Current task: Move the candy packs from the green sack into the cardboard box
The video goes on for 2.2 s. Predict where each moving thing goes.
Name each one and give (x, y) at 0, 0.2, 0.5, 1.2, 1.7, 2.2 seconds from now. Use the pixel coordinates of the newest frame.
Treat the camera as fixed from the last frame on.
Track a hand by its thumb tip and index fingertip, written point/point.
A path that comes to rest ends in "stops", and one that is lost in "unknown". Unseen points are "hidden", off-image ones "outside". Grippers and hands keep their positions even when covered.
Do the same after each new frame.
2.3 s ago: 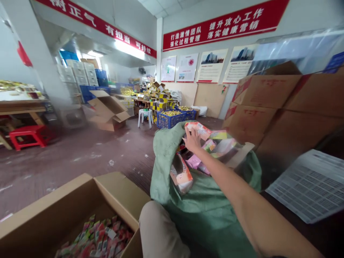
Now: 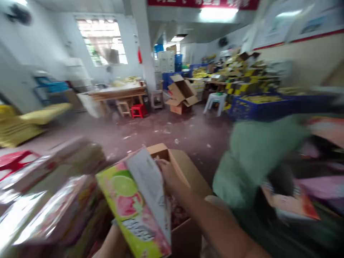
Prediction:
green and pink candy pack: (137, 204) (144, 195) (150, 186) (150, 186) (147, 179) (148, 183)
right hand: (152, 159)/(154, 167) (160, 163)/(163, 172) (181, 163)/(182, 171) (180, 168)/(184, 166) (152, 191)/(163, 169) (161, 180)/(166, 160)

